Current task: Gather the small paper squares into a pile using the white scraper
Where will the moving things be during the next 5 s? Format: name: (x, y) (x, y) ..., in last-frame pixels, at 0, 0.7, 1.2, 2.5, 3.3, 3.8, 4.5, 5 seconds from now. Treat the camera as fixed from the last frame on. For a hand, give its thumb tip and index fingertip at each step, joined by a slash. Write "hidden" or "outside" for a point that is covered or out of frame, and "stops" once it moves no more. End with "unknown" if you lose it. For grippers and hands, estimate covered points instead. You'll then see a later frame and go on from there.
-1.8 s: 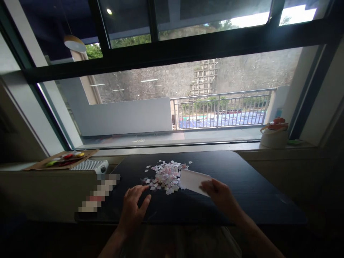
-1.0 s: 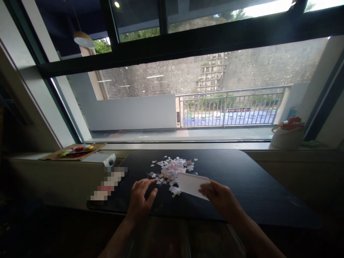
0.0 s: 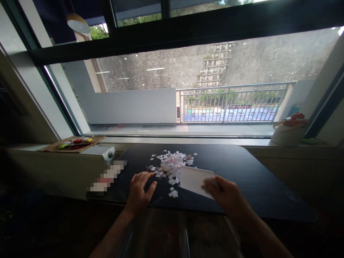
white scraper: (197, 181) (209, 179) (218, 180) (212, 189) (193, 185) (204, 185) (197, 191) (206, 188)
right hand: (204, 185)/(204, 189) (216, 183)/(217, 186) (224, 180)/(223, 183) (219, 187)/(219, 189) (202, 186)/(204, 189) (211, 186)/(214, 191) (207, 190)/(209, 195) (213, 191)/(217, 195)

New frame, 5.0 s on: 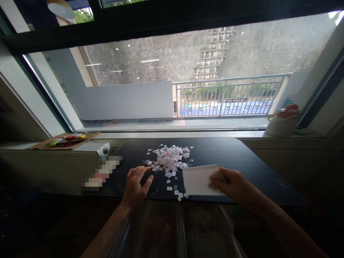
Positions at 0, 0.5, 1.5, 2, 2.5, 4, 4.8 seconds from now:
white scraper: (202, 180) (196, 178) (206, 178) (193, 173) (197, 183) (191, 188) (189, 185)
right hand: (209, 182)/(212, 186) (204, 179)/(206, 184) (212, 181)/(215, 187) (198, 174)/(199, 177) (205, 183)/(205, 187) (199, 188)/(197, 189) (196, 183)/(194, 184)

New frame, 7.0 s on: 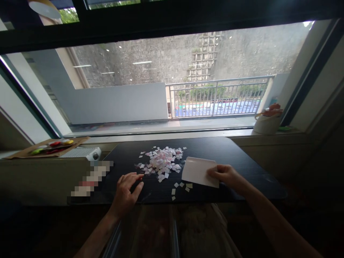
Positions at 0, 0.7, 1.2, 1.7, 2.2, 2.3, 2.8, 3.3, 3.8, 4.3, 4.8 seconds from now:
white scraper: (200, 172) (198, 185) (177, 176) (186, 182) (193, 184) (200, 182) (199, 169) (192, 169) (204, 182) (189, 168) (190, 166)
left hand: (141, 183)/(143, 177) (142, 183)/(143, 177) (142, 183)/(143, 177) (142, 183)/(144, 177) (142, 183)/(143, 177) (142, 183)/(144, 177) (139, 188)/(144, 183) (137, 198)/(145, 192) stops
right hand: (206, 171)/(206, 173) (207, 184)/(206, 186) (184, 175)/(184, 175) (193, 179)/(192, 180) (201, 182)/(200, 184) (206, 180)/(205, 181) (205, 170)/(203, 172) (200, 172)/(201, 179) (211, 182)/(210, 186) (196, 172)/(195, 175) (199, 167)/(200, 173)

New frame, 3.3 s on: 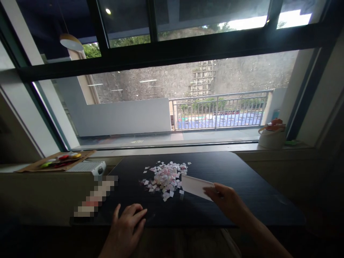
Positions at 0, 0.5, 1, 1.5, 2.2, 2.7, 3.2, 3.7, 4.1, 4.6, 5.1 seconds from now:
white scraper: (198, 187) (211, 202) (195, 186) (196, 184) (198, 182) (205, 191) (209, 197) (207, 196) (206, 200) (212, 193) (193, 196)
right hand: (206, 190)/(208, 198) (219, 202)/(218, 207) (202, 190)/(201, 194) (205, 185)/(206, 192) (206, 184)/(205, 187) (214, 192)/(213, 196) (216, 198)/(216, 202) (215, 197)/(215, 194) (216, 201)/(213, 198) (221, 195)/(219, 192) (200, 203)/(196, 201)

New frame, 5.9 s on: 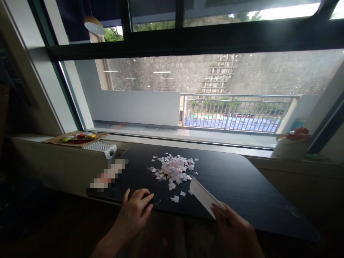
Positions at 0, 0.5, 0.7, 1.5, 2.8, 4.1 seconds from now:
white scraper: (206, 199) (190, 203) (189, 193) (183, 200) (185, 199) (191, 190)
left hand: (147, 205)/(154, 197) (148, 205)/(155, 197) (148, 206)/(155, 197) (148, 205)/(155, 197) (146, 211)/(154, 188) (142, 214)/(154, 190)
right hand: (215, 209)/(210, 203) (200, 213)/(195, 208) (198, 201)/(192, 198) (194, 203)/(189, 201) (194, 201)/(192, 198) (197, 194)/(196, 194)

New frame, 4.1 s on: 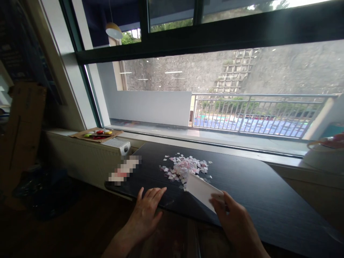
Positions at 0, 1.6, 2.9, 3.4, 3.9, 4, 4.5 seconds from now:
white scraper: (205, 192) (242, 190) hidden hidden (243, 192) stops
right hand: (212, 197)/(210, 196) (252, 196)/(250, 195) unknown

